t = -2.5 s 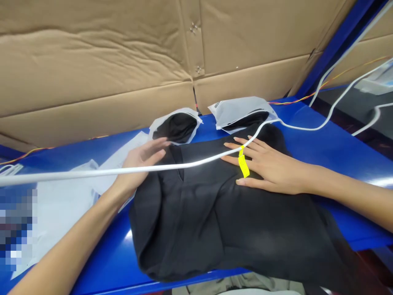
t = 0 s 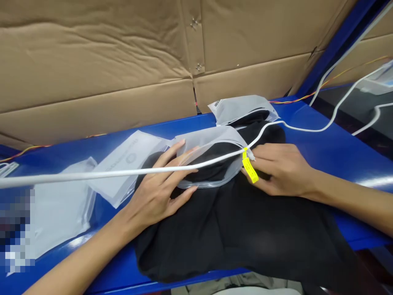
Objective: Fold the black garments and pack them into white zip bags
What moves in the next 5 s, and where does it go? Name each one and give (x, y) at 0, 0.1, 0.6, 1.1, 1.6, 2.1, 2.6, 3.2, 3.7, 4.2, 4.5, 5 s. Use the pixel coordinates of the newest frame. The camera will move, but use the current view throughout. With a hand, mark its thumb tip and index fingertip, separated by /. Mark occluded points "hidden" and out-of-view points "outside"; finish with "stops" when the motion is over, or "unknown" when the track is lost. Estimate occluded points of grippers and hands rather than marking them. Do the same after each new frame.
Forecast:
white zip bag: (208, 152) (209, 152) (209, 155) (212, 163) (207, 168) (207, 172) (181, 154) (134, 144) (120, 148) (117, 153) stops
small black garment with white logo: (212, 162) (212, 162) (213, 174) (227, 184) (231, 196) (232, 197) (232, 188) (232, 178) (230, 176) (224, 172) (226, 172) (237, 148)
left hand: (191, 182)/(200, 173) (190, 181)/(199, 174) (199, 192)/(215, 176) (204, 196)/(218, 170) (189, 185)/(207, 173) (186, 185)/(205, 176) (145, 156)/(160, 142) (151, 166)/(170, 146) (152, 160)/(151, 141) (201, 196)/(194, 183) (199, 192)/(195, 179) (200, 200)/(198, 152)
right hand: (244, 169)/(251, 176) (245, 180)/(256, 190) (235, 182)/(219, 169) (237, 177)/(229, 176) (246, 195)/(248, 198) (249, 196)/(229, 192) unknown

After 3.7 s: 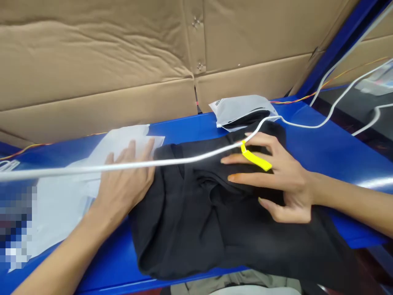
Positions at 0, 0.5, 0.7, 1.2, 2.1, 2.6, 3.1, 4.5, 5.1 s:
small black garment with white logo: (230, 174) (225, 170) (227, 170) (238, 147) (216, 163) (216, 163) (214, 161) (218, 154) (217, 161)
left hand: (152, 159)/(152, 140) (202, 193)/(195, 181) (199, 189)/(196, 177) (201, 197)/(199, 150) (177, 163)/(167, 160) (181, 165)/(177, 157) (155, 156)/(157, 148) (166, 154)/(161, 151) (170, 165)/(152, 178)
right hand: (255, 194)/(232, 181) (238, 182)/(230, 155) (238, 180)/(225, 153) (248, 155)/(245, 138) (245, 151)/(243, 137) (242, 155)/(240, 136) (261, 140)/(258, 125) (255, 140)/(271, 137) (262, 151)/(253, 147)

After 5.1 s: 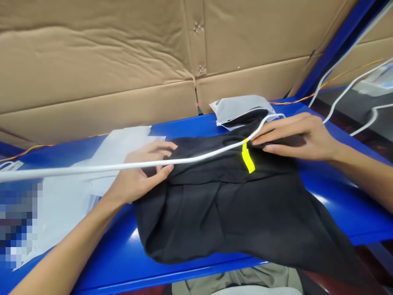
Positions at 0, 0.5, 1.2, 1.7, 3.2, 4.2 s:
small black garment with white logo: (218, 161) (219, 178) (217, 182) (221, 182) (223, 193) (227, 197)
left hand: (173, 165)/(155, 177) (158, 184)/(134, 195) (179, 182)/(190, 161) (178, 189)/(180, 195) (193, 235)/(214, 186) (188, 254)/(180, 265)
right hand: (262, 151)/(253, 147) (308, 202)/(281, 190) (241, 165)/(234, 143) (254, 138)/(250, 135) (257, 241)/(245, 206) (276, 244)/(290, 221)

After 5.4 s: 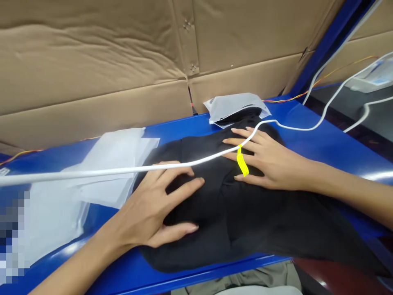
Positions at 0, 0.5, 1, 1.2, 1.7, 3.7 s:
small black garment with white logo: (218, 201) (215, 200) (218, 208) (218, 215) (231, 179) (229, 172)
left hand: (195, 223)/(204, 183) (182, 253)/(189, 242) (167, 247)/(171, 247) (170, 251)/(170, 246) (167, 196)/(176, 162) (166, 160)/(160, 160)
right hand: (235, 178)/(223, 159) (261, 252)/(261, 223) (266, 223)/(267, 228) (274, 232)/(250, 232) (280, 156)/(255, 173) unknown

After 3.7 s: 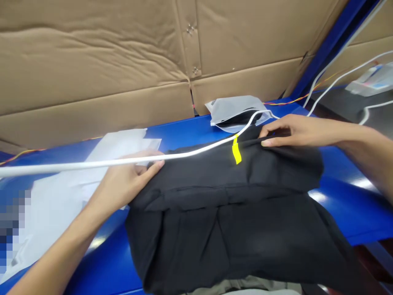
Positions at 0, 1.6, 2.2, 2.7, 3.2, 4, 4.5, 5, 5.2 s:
small black garment with white logo: (230, 174) (222, 176) (210, 183) (208, 190) (198, 179) (205, 176) (209, 181) (210, 184) (212, 180)
left hand: (168, 161)/(161, 161) (192, 217)/(215, 188) (180, 176)/(169, 196) (197, 182)/(191, 174) (178, 164)/(174, 163) (184, 174)/(175, 162) (198, 216)/(217, 180) (200, 219)/(216, 182) (191, 213)/(214, 183)

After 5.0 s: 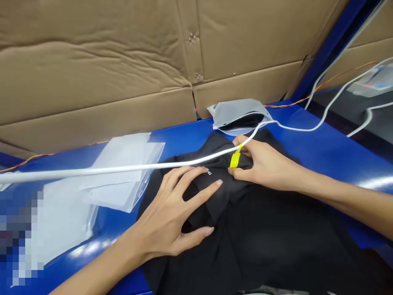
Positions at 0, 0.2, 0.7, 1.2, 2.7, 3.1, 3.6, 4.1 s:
white zip bag: (120, 157) (120, 157) (120, 157) (120, 157) (124, 153) (159, 143) (187, 154) (194, 154)
small black garment with white logo: (215, 187) (217, 182) (220, 174) (216, 180) (217, 190) (217, 196) (206, 203) (206, 203)
white zip bag with printed logo: (117, 192) (117, 192) (117, 192) (117, 192) (117, 192) (141, 159) (119, 176) (124, 173)
left hand: (206, 222)/(220, 184) (196, 215)/(219, 186) (205, 218)/(221, 184) (206, 208)/(211, 190) (157, 163)/(156, 158) (153, 156)/(153, 142) (170, 178)/(192, 170) (178, 184)/(199, 170)
right hand: (231, 171)/(235, 160) (237, 167)/(235, 154) (236, 168)/(240, 141) (247, 178)/(216, 171) (237, 192)/(230, 182) (244, 183)/(224, 174) (240, 199)/(227, 208) (234, 213)/(227, 219)

